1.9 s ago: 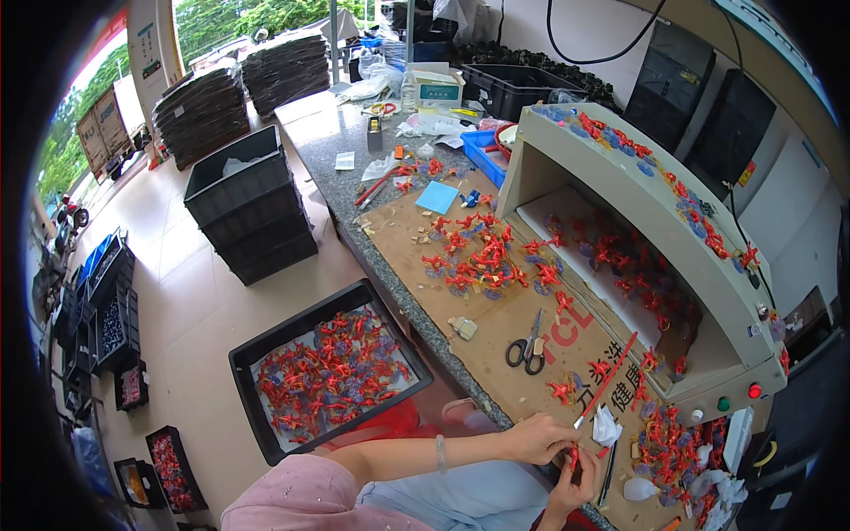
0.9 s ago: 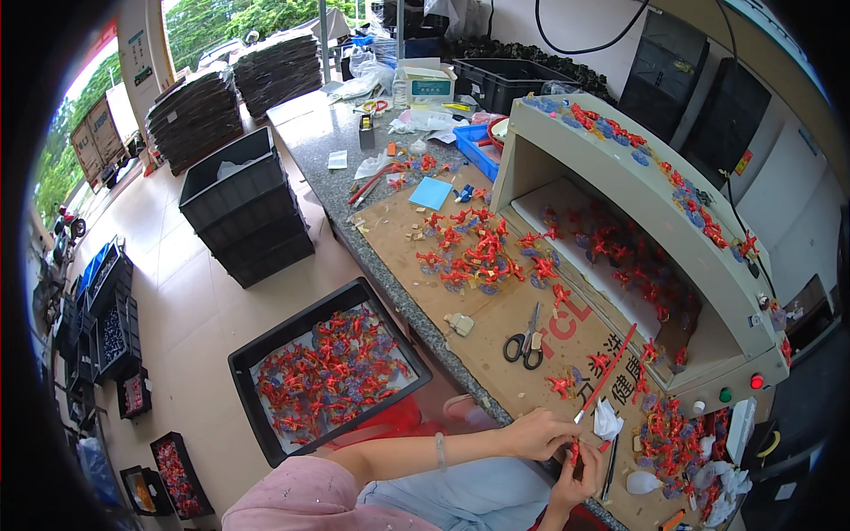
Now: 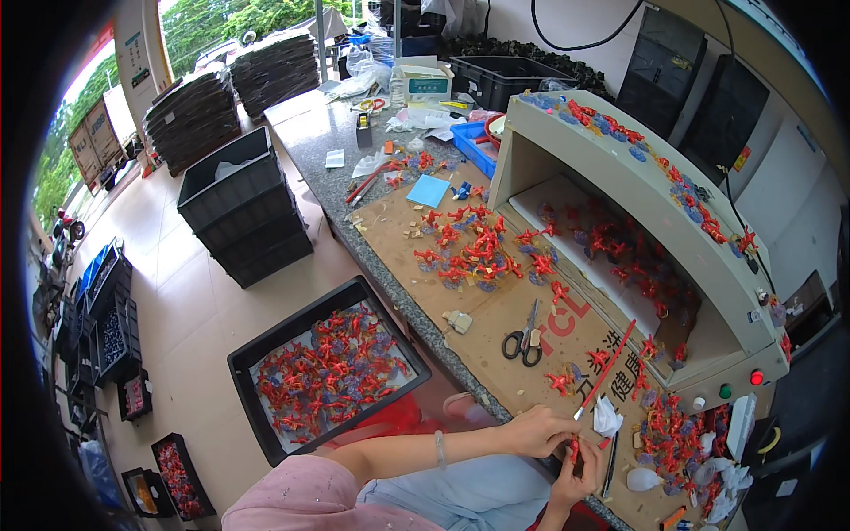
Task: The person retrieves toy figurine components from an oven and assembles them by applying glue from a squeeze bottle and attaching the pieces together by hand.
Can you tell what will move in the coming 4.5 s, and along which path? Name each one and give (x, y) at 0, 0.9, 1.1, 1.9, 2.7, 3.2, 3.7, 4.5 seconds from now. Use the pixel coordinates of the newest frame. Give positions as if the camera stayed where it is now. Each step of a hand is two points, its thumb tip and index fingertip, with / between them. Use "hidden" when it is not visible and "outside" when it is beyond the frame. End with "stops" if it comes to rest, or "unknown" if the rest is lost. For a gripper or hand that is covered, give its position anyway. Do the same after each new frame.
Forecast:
red toy figurine with blue base: (575, 449) (572, 454) (575, 453) (564, 469) (567, 471) (572, 465) (523, 451) hidden
right hand: (572, 451)/(583, 441) (570, 455)/(581, 446) (570, 458)/(581, 448) (556, 477)/(564, 464) (563, 474)/(573, 463) (570, 471)/(579, 460) (522, 463)/(536, 443) (560, 454)/(570, 439)

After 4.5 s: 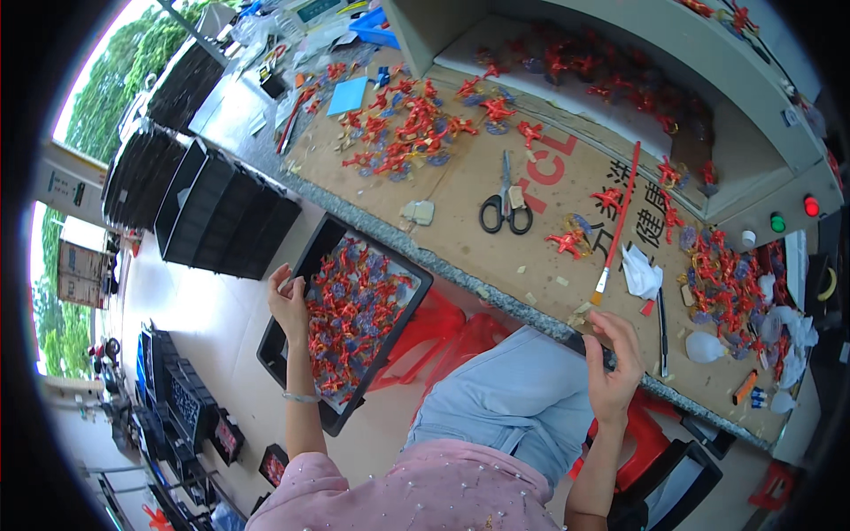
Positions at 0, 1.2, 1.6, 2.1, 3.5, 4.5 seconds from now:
red toy figurine with yellow ring and blue base: hidden hidden hidden hidden (614, 257) (586, 341)
left hand: (300, 278)/(287, 268) (549, 36)/(542, 28) (528, 39)/(523, 27) (567, 45)/(562, 27) (602, 248)/(614, 241) (582, 340)/(593, 338)
right hand: (593, 340)/(599, 319) (605, 329)/(605, 317) (605, 329)/(604, 320) (595, 351)/(596, 337) (612, 359)/(626, 336) (613, 345)/(610, 336)

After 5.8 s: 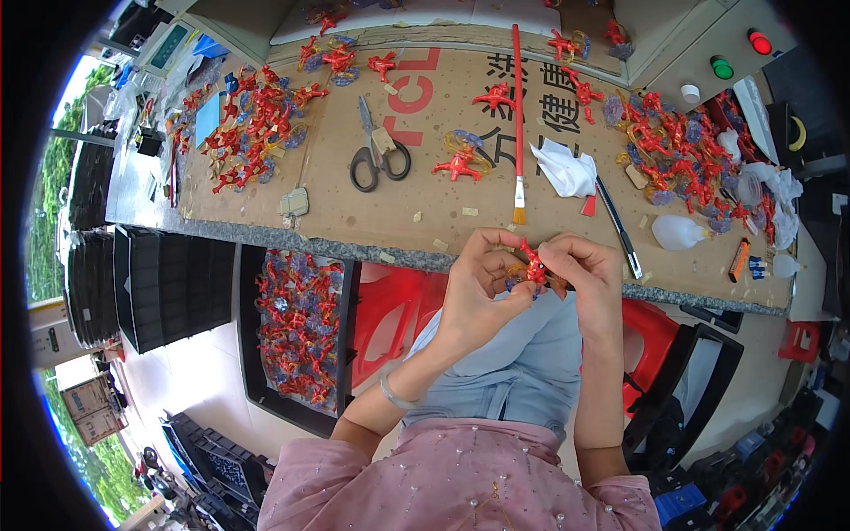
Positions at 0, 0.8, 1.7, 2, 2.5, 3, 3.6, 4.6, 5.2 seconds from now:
red toy figurine with yellow ring and blue base: (534, 269) (537, 258) (531, 258) (532, 256) (534, 253) (526, 252) (536, 258) stops
white glue squeeze bottle: (676, 232) (676, 232) (676, 232) (676, 232) (676, 232) (676, 232) (677, 231) (613, 313) (618, 311)
left hand: (530, 287)/(519, 243) (534, 279)/(519, 232) (525, 275)/(519, 239) (532, 283)/(519, 238) (531, 283)/(514, 235) (523, 271)/(516, 232) (519, 263)/(540, 223) (538, 274)/(538, 223) (522, 267)/(536, 225)
right hand: (546, 251)/(540, 259) (570, 250)/(553, 237) (549, 235)/(541, 237) (554, 235)/(543, 236) (572, 237)/(549, 232) (552, 244)/(546, 243) (679, 255)/(703, 246) (602, 325)/(614, 294) (597, 318)/(617, 291)

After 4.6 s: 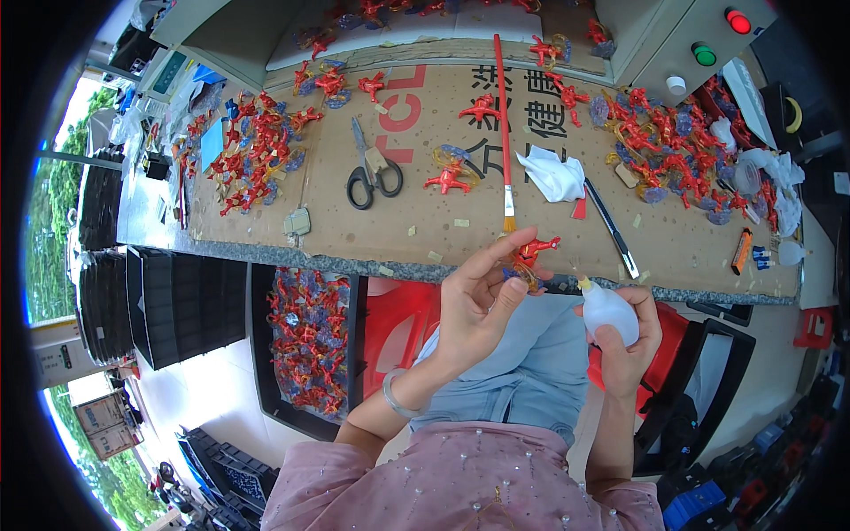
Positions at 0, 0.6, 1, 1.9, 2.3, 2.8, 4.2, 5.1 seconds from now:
red toy figurine with yellow ring and blue base: (530, 259) (527, 261) (528, 263) (534, 266) (536, 264) (538, 261) (544, 266) (546, 268)
white glue squeeze bottle: (608, 315) (612, 312) (612, 309) (621, 308) (621, 307) (685, 246) (677, 242) (677, 242)
left hand: (528, 280)/(527, 230) (509, 274)/(525, 231) (517, 278)/(528, 233) (521, 276)/(534, 237) unknown
right hand: (597, 327)/(610, 295) (591, 320)/(611, 293) (589, 317)/(610, 291) (597, 313)/(619, 287) (599, 314)/(619, 289) (670, 248)/(686, 224) (562, 279)/(564, 250) (564, 283)/(566, 255)

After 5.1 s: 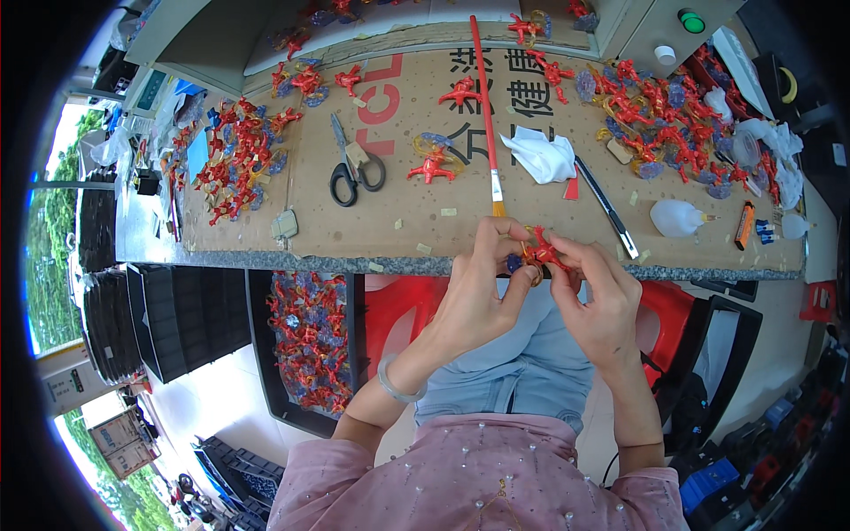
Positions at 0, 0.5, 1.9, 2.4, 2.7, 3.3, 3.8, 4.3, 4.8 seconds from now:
red toy figurine with yellow ring and blue base: (539, 254) (540, 244) (547, 257) (552, 265) (556, 269) (545, 267) (523, 258) (529, 259) (531, 261)
white glue squeeze bottle: (676, 218) (676, 218) (676, 218) (676, 218) (676, 218) (676, 218) (656, 266) (624, 318) (617, 316)
left hand: (530, 270)/(520, 233) (529, 260)/(518, 233) (540, 271)/(540, 254) (544, 283)/(550, 266) (546, 281)/(543, 255) (539, 279)/(547, 249) (523, 270)/(528, 237) (521, 273)/(533, 242) (523, 276)/(536, 244)
right hand: (559, 268)/(559, 238) (559, 264)/(569, 236) (573, 247)/(564, 238) (573, 246)/(559, 249) (572, 248)/(558, 250) (692, 243)/(732, 235) (649, 273)/(660, 236) (600, 330)/(623, 299) (589, 326)/(616, 295)

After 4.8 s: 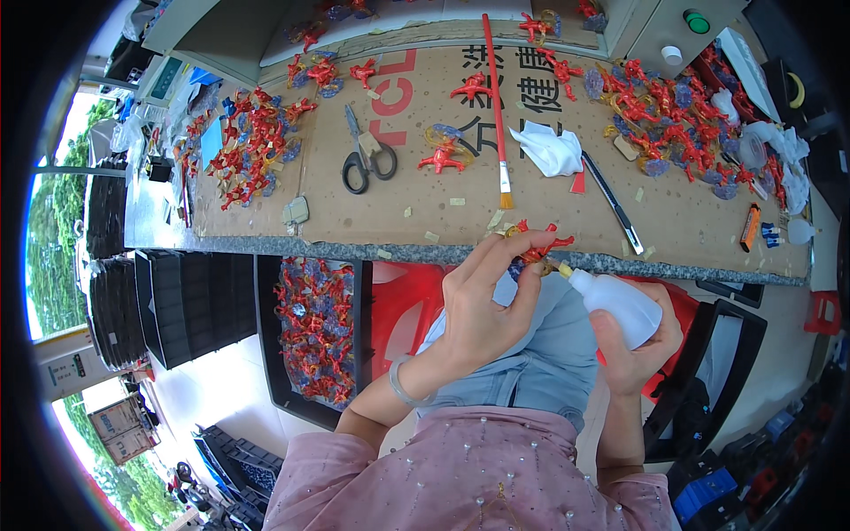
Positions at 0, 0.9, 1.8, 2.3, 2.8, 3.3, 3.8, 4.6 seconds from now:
red toy figurine with yellow ring and blue base: (537, 251) (540, 252) (537, 250) (525, 238) (506, 224) (431, 164) (438, 166) (443, 169)
white glue squeeze bottle: (620, 308) (618, 312) (619, 310) (646, 293) (665, 232) (668, 209) stops
orange lighter: (750, 227) (750, 227) (750, 227) (750, 227) (750, 227) (757, 220) (759, 235) (715, 232)
left hand: (528, 265)/(542, 234) (532, 269)/(550, 238) (528, 265)/(536, 234) (513, 253)/(517, 220) (498, 241)/(493, 210) (431, 185)/(413, 157) (437, 185)/(420, 159) (443, 183)/(424, 157)
right hand: (592, 317)/(620, 287) (584, 320)/(619, 289) (587, 319)/(619, 285) (631, 315)/(644, 269) (647, 242)/(664, 215) (739, 235)/(750, 224) (758, 242)/(745, 246) (733, 205)/(708, 245)

